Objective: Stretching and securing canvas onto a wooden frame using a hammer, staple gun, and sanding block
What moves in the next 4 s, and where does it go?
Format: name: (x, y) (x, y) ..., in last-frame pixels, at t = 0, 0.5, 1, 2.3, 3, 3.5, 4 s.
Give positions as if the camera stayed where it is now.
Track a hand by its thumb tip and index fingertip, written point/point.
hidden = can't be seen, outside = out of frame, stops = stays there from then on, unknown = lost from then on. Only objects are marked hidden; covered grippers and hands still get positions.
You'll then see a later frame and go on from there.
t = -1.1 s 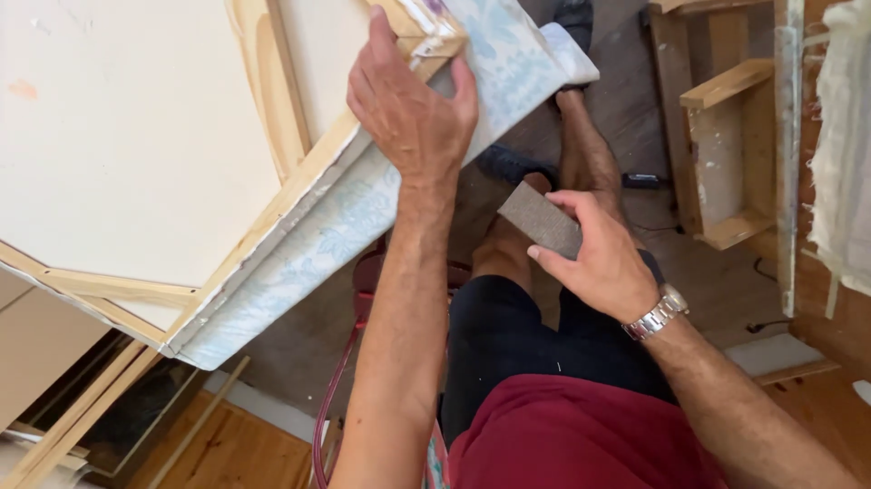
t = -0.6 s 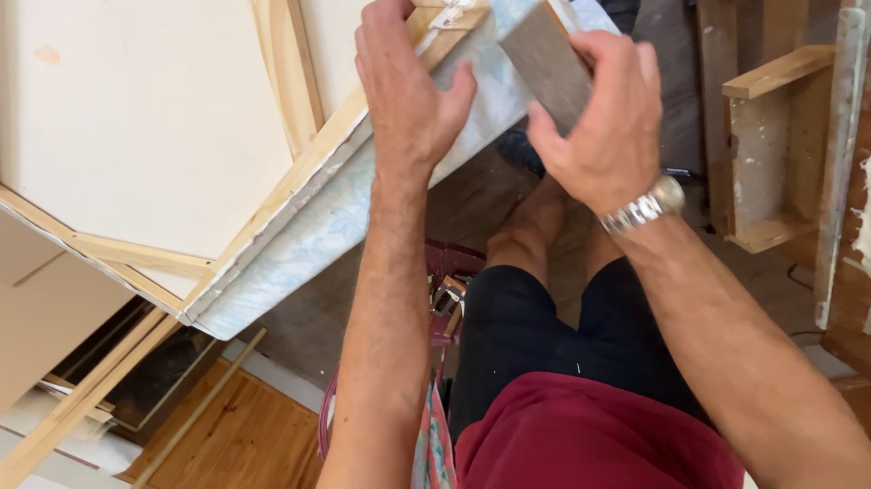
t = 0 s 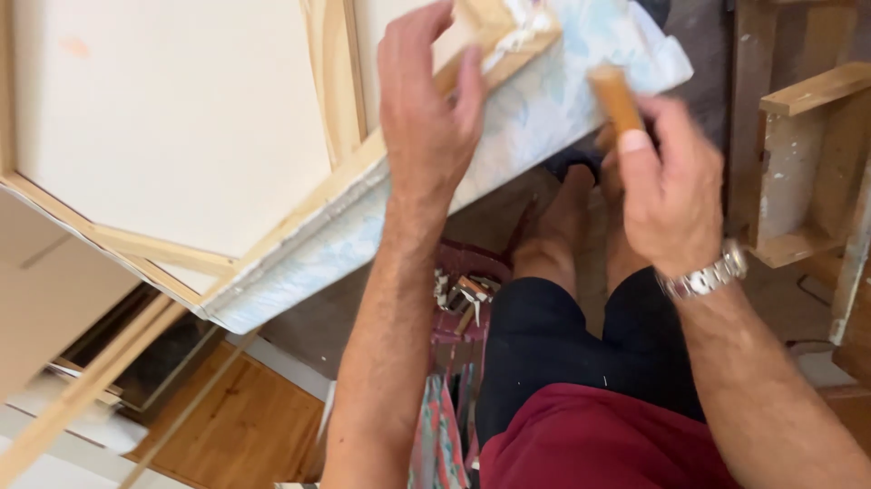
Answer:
grey and orange sanding block: (619, 106) (598, 127) (608, 153) (568, 130) (593, 86) (556, 88) (559, 77)
large canvas on wooden frame: (191, 102) (191, 102) outside outside stops
left hand: (465, 46)/(445, 6) outside (342, 179)/(318, 171) (388, 13)/outside outside outside outside
right hand: (625, 132)/(619, 109) (566, 165)/(618, 96) (584, 179)/(627, 133) (561, 132)/(581, 104) (563, 71)/(600, 64) (544, 74)/(576, 74) (571, 81)/(605, 79)

